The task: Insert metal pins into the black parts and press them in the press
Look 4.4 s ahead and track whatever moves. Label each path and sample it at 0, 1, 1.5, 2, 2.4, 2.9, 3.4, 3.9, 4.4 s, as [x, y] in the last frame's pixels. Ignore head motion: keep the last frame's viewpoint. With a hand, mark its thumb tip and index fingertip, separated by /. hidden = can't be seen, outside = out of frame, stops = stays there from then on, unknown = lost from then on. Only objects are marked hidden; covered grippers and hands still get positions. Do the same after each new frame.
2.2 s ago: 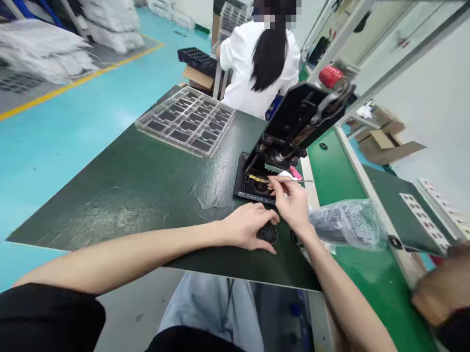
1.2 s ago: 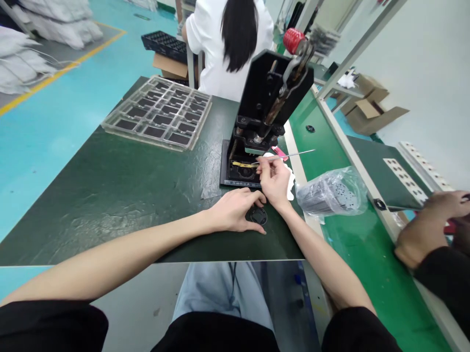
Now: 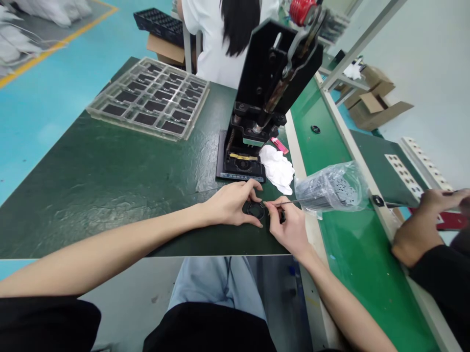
thin metal rod: [289, 201] [313, 221] [279, 200] [278, 202] [282, 191] [289, 199] [288, 197] [284, 194] [308, 207]
round black plastic part: [255, 210] [254, 210] [254, 210] [254, 210] [254, 207] [255, 210] [254, 210] [253, 210] [244, 169]
left hand: [260, 228]/[260, 194] [260, 227]/[258, 199] [258, 228]/[258, 200] [258, 227]/[259, 200] [258, 222]/[258, 198] [258, 225]/[259, 200] [257, 226]/[259, 200] [256, 225]/[257, 200] [252, 180]/[244, 162]
right hand: [270, 203]/[267, 209] [306, 198]/[294, 188] [296, 200]/[290, 190] [292, 202]/[285, 193] [276, 200]/[271, 198] [275, 202]/[273, 205] [272, 204]/[270, 207] [267, 202]/[268, 210] [291, 204]/[280, 204]

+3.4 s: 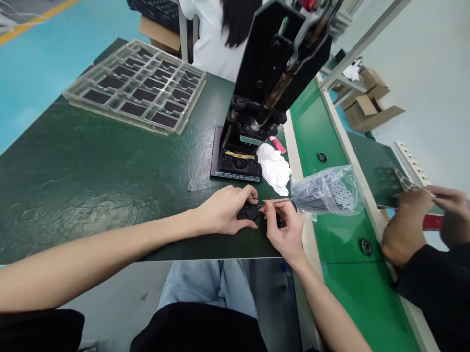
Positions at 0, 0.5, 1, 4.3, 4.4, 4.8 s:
thin metal rod: [285, 200] [281, 197] [306, 212] hidden hidden [403, 189]
round black plastic part: [250, 212] [248, 211] [239, 167] hidden hidden [370, 188]
left hand: [252, 228]/[255, 202] [251, 227]/[253, 202] [248, 181]/[241, 162] [261, 213]/[237, 216] [262, 218]/[238, 220] [264, 225]/[248, 228]
right hand: [268, 206]/[266, 210] [264, 204]/[264, 212] [288, 208]/[277, 208] unknown

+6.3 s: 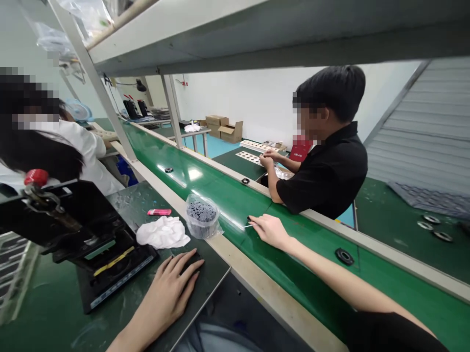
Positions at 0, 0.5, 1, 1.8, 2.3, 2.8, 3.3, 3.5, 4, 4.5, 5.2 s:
thin metal rod: [252, 225] [234, 250] [160, 257] [123, 258] [125, 255] [131, 251] [132, 249] [132, 248] [148, 233] [183, 264] [182, 271]
round black plastic part: [182, 271] [154, 303] [169, 301] [170, 304] [168, 304] [163, 304] [163, 310] [162, 312] [165, 308] [170, 310] [172, 308]
round black plastic part: [252, 220] [217, 250] hidden hidden [230, 250] stops
left hand: [194, 274]/[205, 260] [167, 297]/[163, 282] [170, 315]/[164, 300] [174, 320]/[161, 298] [172, 321]/[158, 300] [171, 313]/[151, 297] [172, 323]/[153, 292] [165, 335]/[157, 290] [167, 326]/[161, 286] [170, 328]/[162, 287] [171, 325]/[164, 288]
right hand: [251, 224]/[248, 221] [232, 253]/[227, 242] [154, 264]/[152, 276] [110, 267]/[114, 269] [109, 271]/[116, 272] [112, 268]/[117, 270] [115, 265]/[118, 269] [115, 264]/[118, 269] [125, 257]/[129, 260] [168, 288]/[170, 293] [167, 291]/[167, 296]

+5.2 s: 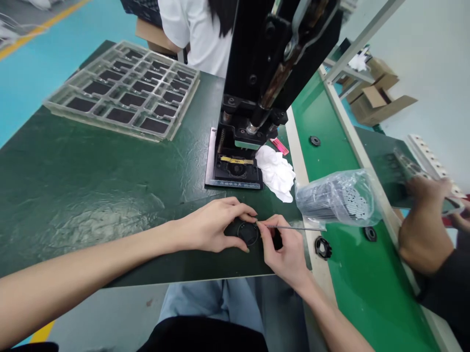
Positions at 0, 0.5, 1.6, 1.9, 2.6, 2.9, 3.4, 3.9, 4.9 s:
thin metal rod: [289, 228] [288, 225] [297, 242] [340, 257] [403, 301] [294, 226] [291, 223] [280, 231] [304, 221]
round black plastic part: [245, 232] [247, 231] [246, 232] [249, 232] [248, 234] [246, 234] [247, 233] [247, 233] [242, 171]
left hand: [247, 252]/[257, 218] [248, 252]/[258, 215] [251, 254]/[251, 221] [254, 252]/[253, 219] [253, 253]/[254, 221] [250, 254]/[253, 223] [249, 251]/[252, 224] [248, 247]/[252, 223] [252, 181]/[233, 156]
right hand: [262, 226]/[260, 230] [262, 226]/[260, 231] [320, 236]/[303, 224] [359, 270]/[357, 257] [353, 284]/[357, 292] [282, 234]/[282, 238] [271, 230]/[270, 234] [268, 234]/[264, 239] [292, 225]/[293, 222]

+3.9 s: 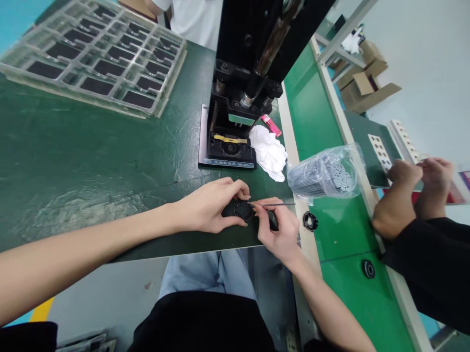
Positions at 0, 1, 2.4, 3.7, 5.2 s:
thin metal rod: [272, 204] [294, 194] hidden hidden [359, 242]
round black plastic part: [241, 209] [211, 142] [227, 144] hidden [362, 179]
round black plastic part: [306, 119] [306, 119] [306, 119] [306, 119] [337, 234]
left hand: [242, 222]/[246, 199] [246, 158]/[226, 133] [226, 162]/[207, 132] [228, 174]/[226, 182] [239, 179]/[234, 180]
right hand: [261, 208]/[257, 213] [283, 198]/[284, 195] unknown

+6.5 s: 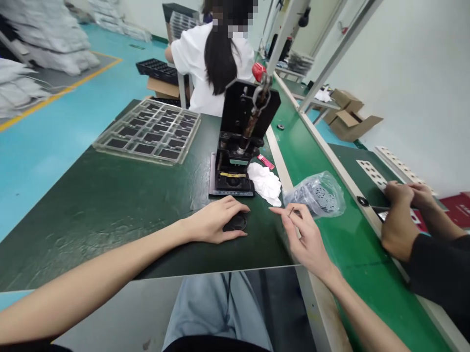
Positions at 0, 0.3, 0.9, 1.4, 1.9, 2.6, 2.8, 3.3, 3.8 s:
thin metal rod: [295, 223] [256, 186] [249, 168] [247, 170] [266, 208] [264, 219] [258, 220] [297, 243] [252, 217]
left hand: [244, 234]/[249, 213] [244, 240]/[245, 215] [239, 248]/[247, 207] [237, 243]/[246, 206] [239, 241]/[246, 202] [240, 241]/[246, 202] [240, 241]/[245, 205] [241, 242]/[236, 214] [241, 244]/[237, 215]
right hand: [287, 217]/[273, 213] [256, 182]/[247, 189] [240, 171]/[236, 173] [235, 173]/[234, 177] [250, 210]/[249, 216] [249, 220]/[246, 224] [247, 220]/[243, 225] [276, 214]/[267, 204] [266, 215]/[258, 207]

